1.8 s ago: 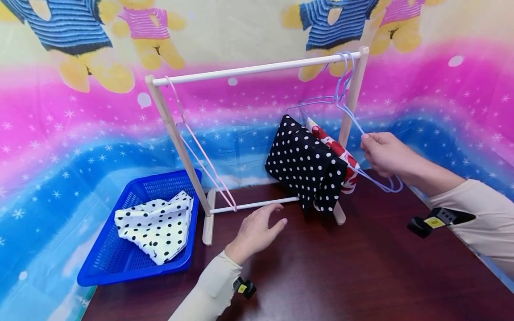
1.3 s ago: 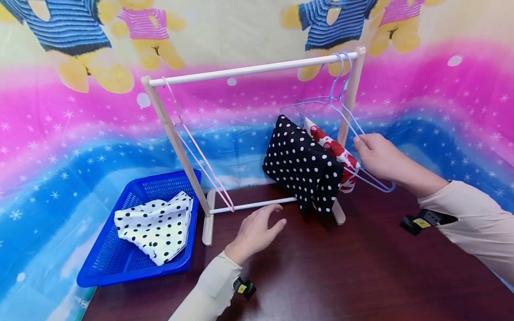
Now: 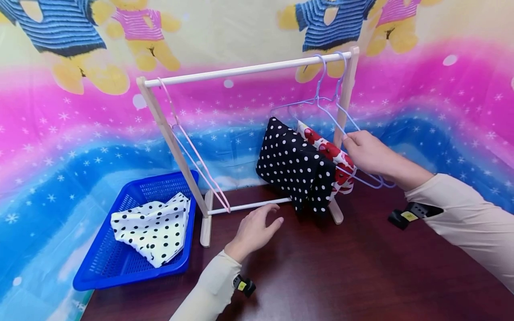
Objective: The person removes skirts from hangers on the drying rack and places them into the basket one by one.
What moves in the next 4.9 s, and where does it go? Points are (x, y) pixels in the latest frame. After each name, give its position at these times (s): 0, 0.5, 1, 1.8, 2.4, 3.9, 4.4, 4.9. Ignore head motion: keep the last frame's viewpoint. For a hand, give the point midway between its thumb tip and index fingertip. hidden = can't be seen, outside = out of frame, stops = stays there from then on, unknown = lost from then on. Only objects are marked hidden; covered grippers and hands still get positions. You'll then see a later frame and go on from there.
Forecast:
black polka-dot skirt: (295, 166) (289, 166) (283, 167) (274, 168) (267, 169) (254, 173) (253, 173) (249, 176)
light blue wire hanger: (318, 103) (312, 104) (306, 105) (295, 107) (288, 109) (270, 110) stops
left hand: (283, 213) (281, 211) (278, 210) (268, 206) (259, 203) (258, 197) (258, 196) (247, 194)
right hand: (350, 144) (338, 148) (336, 149) (326, 152) (319, 153) (301, 157) stops

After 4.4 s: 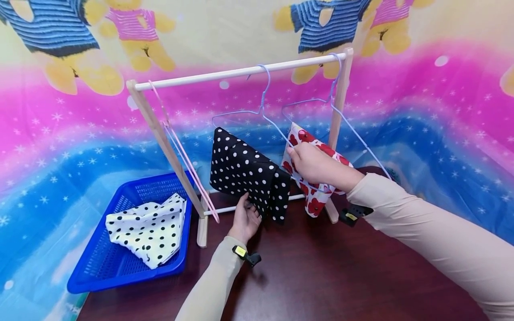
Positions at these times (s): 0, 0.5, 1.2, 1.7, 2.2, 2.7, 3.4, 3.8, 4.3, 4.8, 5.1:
black polka-dot skirt: (250, 173) (246, 176) (245, 179) (246, 180) (245, 183) (244, 186) (241, 189) (241, 191) stops
light blue wire hanger: (262, 112) (264, 112) (268, 112) (269, 110) stops
left hand: (254, 196) (243, 194) (234, 195) (229, 197) (228, 200) (229, 203) (227, 209) (225, 211) (225, 212) stops
right hand: (294, 160) (297, 158) (303, 154) (306, 150) (308, 148) (310, 146) stops

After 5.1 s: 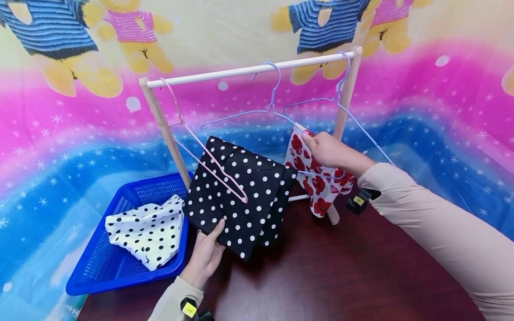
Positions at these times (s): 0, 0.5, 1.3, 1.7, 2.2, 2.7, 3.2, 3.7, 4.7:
black polka-dot skirt: (239, 196) (238, 198) (237, 202) (236, 204) (235, 206) (234, 208) (232, 210) stops
left hand: (224, 217) (222, 220) (220, 226) (221, 229) (222, 233) (217, 236) (214, 237) (216, 241) (207, 239)

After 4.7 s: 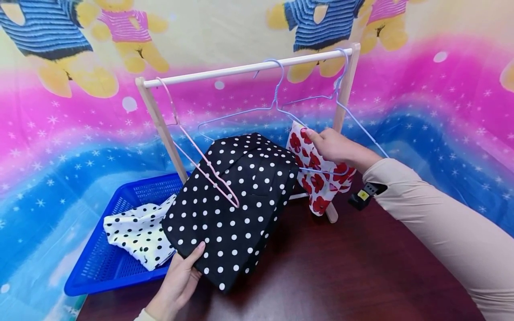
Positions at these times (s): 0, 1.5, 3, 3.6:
black polka-dot skirt: (229, 211) (239, 240) (196, 230) (181, 226)
left hand: (206, 239) (207, 240) (171, 208) (155, 201)
right hand: (318, 141) (319, 142) (310, 145) (308, 146)

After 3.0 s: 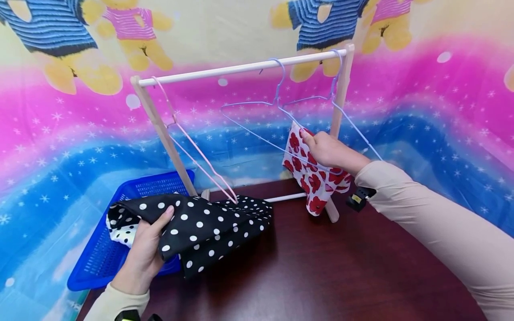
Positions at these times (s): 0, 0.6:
black polka-dot skirt: (198, 226) (183, 222)
left hand: (174, 204) (157, 197)

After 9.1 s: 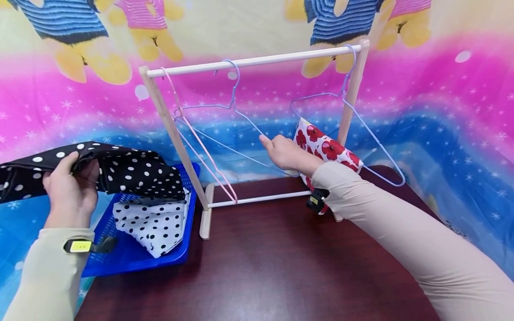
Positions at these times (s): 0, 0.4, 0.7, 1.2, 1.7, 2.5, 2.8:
black polka-dot skirt: (108, 167) (116, 204) (123, 203) (135, 201) (160, 202) (165, 207) (168, 206)
left hand: (67, 156) (81, 181) unknown

